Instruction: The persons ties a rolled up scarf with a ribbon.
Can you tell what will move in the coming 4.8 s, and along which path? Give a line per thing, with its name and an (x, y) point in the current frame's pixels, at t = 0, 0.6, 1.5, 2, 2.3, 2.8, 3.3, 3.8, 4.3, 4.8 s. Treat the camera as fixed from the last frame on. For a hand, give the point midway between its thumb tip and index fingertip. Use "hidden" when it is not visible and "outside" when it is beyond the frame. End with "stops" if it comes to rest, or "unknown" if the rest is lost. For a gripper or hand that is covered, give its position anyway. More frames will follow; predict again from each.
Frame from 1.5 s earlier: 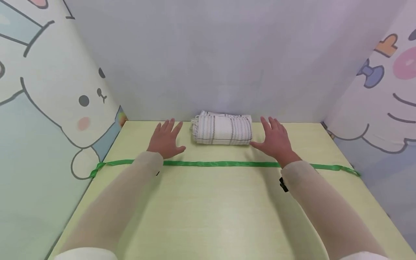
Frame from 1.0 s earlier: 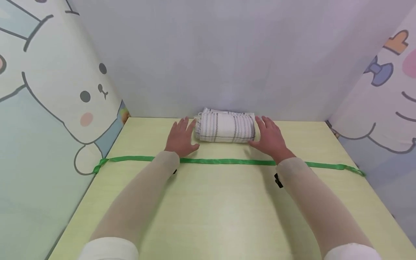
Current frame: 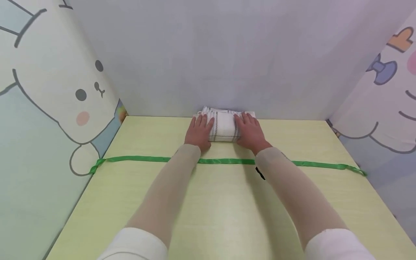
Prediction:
rolled white striped scarf: (225, 125) (224, 125) (223, 125) (225, 122) (223, 117) (221, 117) (224, 119) (225, 121) (223, 126) (220, 132)
left hand: (211, 129) (210, 127) (210, 126) (209, 120) (208, 116) (205, 113) (207, 118) (207, 123) (203, 127) (199, 133)
right hand: (238, 127) (238, 127) (238, 124) (238, 124) (238, 120) (236, 121) (239, 121) (242, 125) (240, 130) (240, 136)

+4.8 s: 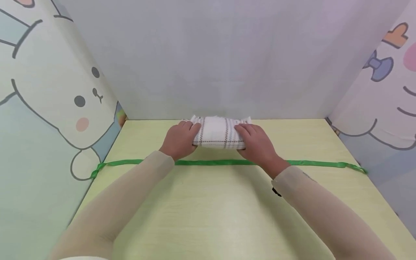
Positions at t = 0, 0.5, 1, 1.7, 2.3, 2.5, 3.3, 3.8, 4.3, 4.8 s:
rolled white striped scarf: (218, 133) (218, 137) (218, 136) (221, 147) (223, 151) (222, 150) (222, 143) (223, 138) (223, 146) (222, 151)
left hand: (197, 134) (194, 137) (192, 134) (196, 141) (199, 142) (200, 141) (197, 132) (195, 132) (195, 126) (200, 127)
right hand: (238, 137) (237, 145) (239, 145) (236, 162) (236, 166) (236, 163) (238, 155) (241, 150) (231, 161) (225, 170)

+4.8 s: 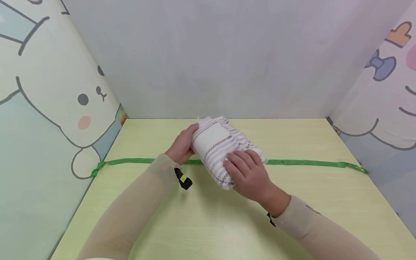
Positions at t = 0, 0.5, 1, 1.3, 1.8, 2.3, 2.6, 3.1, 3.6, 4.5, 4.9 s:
rolled white striped scarf: (223, 149) (221, 154) (216, 156) (217, 158) (220, 160) (221, 160) (221, 159) (222, 158) (223, 158) stops
left hand: (201, 126) (202, 131) (200, 131) (202, 133) (205, 133) (208, 130) (211, 130) (212, 128) (214, 127) (216, 130) (217, 127)
right hand: (225, 169) (223, 173) (225, 176) (225, 178) (224, 181) (222, 181) stops

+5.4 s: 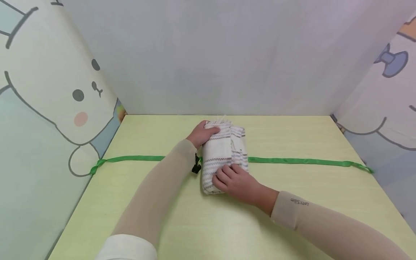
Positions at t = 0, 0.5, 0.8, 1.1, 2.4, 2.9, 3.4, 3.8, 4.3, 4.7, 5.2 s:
left hand: (217, 125) (215, 126) (213, 126) (210, 127) (199, 143) (198, 152) (198, 159) (195, 161) (196, 160) (195, 152) (195, 148)
right hand: (219, 181) (218, 184) (219, 196) (219, 196) (251, 149) (252, 154) (249, 160) (249, 163) (250, 162) (253, 157) (253, 152)

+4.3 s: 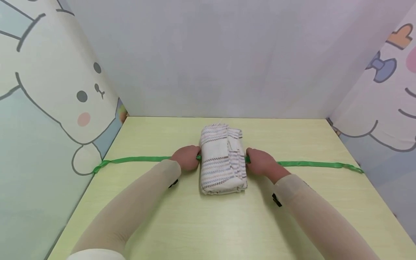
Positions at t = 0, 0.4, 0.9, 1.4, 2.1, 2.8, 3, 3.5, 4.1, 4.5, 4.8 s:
green ribbon: (248, 159) (247, 157) (247, 152) (245, 147) (244, 150) (245, 146) (244, 143) (245, 143) (244, 141) (244, 148) (245, 146)
left hand: (196, 160) (195, 152) (195, 149) (198, 146) (197, 155) (205, 149) (207, 143) (206, 140) (196, 135) (195, 137) (193, 136)
right hand: (249, 162) (251, 158) (251, 153) (246, 148) (246, 161) (239, 146) (240, 145) (245, 140) (241, 143) (248, 141) (250, 138)

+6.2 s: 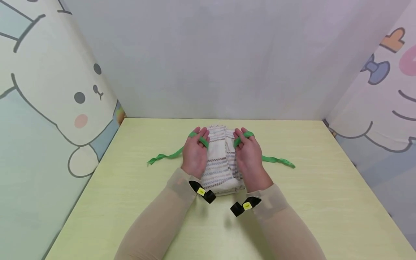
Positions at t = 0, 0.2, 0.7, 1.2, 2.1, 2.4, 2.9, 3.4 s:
green ribbon: (239, 141) (236, 141) (231, 139) (228, 138) (223, 135) stops
left hand: (198, 130) (200, 129) (205, 127) (211, 129) (223, 132) (225, 134) (225, 137) (221, 135)
right hand: (243, 130) (241, 130) (234, 131) (228, 134) (221, 140) (221, 142) (222, 142) (227, 137)

